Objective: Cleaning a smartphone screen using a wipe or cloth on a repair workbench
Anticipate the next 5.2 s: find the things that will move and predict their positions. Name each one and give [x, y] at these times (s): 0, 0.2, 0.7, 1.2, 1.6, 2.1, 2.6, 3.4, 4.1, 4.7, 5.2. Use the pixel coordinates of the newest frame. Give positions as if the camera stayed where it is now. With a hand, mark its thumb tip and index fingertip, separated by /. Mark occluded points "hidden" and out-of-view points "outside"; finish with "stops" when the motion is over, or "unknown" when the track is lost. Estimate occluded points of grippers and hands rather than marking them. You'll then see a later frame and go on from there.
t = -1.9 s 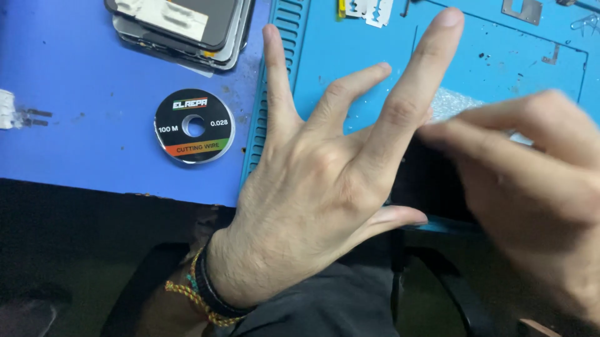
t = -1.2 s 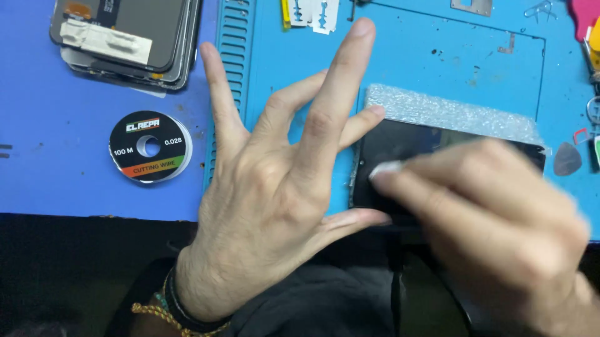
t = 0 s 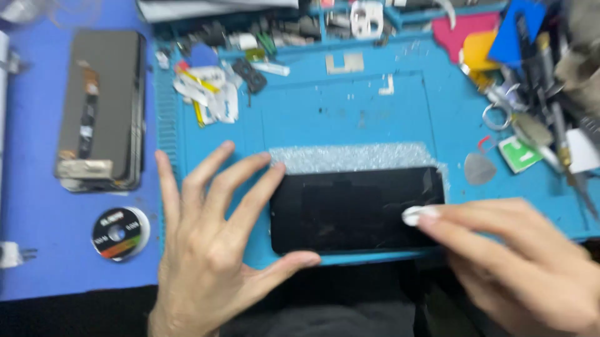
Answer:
small white cleaning wipe: [417, 215] [376, 208] [357, 197] [364, 208] [375, 202] [355, 202] [334, 201] [308, 225] [258, 222] [283, 225] [288, 236]
left hand: [320, 256]/[281, 169] [316, 267]/[276, 178] [312, 268]/[268, 180] [312, 264]/[264, 178] [312, 260]/[262, 179] [304, 255]/[260, 173] [305, 264]/[262, 180] [301, 289]/[255, 177] [308, 266]/[254, 170] [306, 273]/[249, 156] [303, 284]/[240, 155]
right hand: [453, 241]/[429, 217] [395, 246]/[379, 207] [352, 283]/[348, 206] [352, 298]/[352, 195] [360, 277]/[363, 183] [272, 276]/[280, 183] [316, 279]/[321, 185] [310, 294]/[305, 204] [270, 289]/[267, 199] [295, 297]/[293, 202] [312, 321]/[307, 217]

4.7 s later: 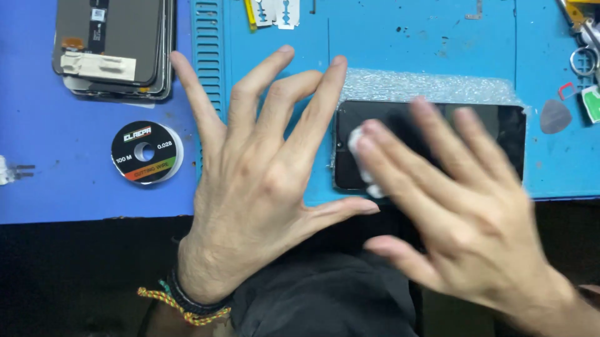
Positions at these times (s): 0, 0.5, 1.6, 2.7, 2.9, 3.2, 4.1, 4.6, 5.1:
small white cleaning wipe: [362, 157] [364, 171] [536, 148] [496, 156] [548, 146] [526, 129] [412, 150] [345, 149] [357, 156]
left hand: [393, 210]/[342, 62] [395, 220]/[340, 54] [402, 201]/[362, 63] [401, 197]/[369, 62] [403, 198]/[371, 61] [405, 200]/[366, 61] [404, 200]/[354, 57] [394, 198]/[350, 56] [388, 204]/[343, 57]
right hand: [373, 236]/[374, 131] [392, 263]/[386, 151] [492, 233]/[513, 140] [478, 237]/[503, 148] [495, 222]/[523, 130] [478, 221]/[501, 119] [414, 248]/[417, 142] [371, 251]/[361, 134] [370, 254]/[361, 144]

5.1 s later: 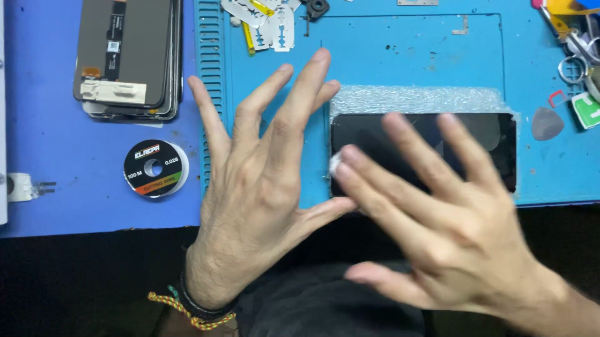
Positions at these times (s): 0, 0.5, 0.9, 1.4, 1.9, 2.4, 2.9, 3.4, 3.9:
small white cleaning wipe: [336, 167] [399, 144] [375, 173] [427, 180] [501, 151] [507, 131] [500, 155] [476, 164] [483, 237]
left hand: [371, 211]/[317, 78] [382, 215]/[313, 74] [381, 212]/[323, 79] [381, 209]/[323, 74] [385, 210]/[331, 76] [382, 207]/[332, 74] [390, 209]/[341, 74] [387, 210]/[342, 78] [391, 205]/[354, 81]
right hand: [350, 259]/[340, 156] [385, 231]/[385, 136] [390, 241]/[393, 147] [423, 257]/[432, 164] [460, 222]/[483, 140] [469, 207]/[495, 128] [468, 228]/[497, 151] [451, 228]/[484, 149] [517, 245]/[509, 227]

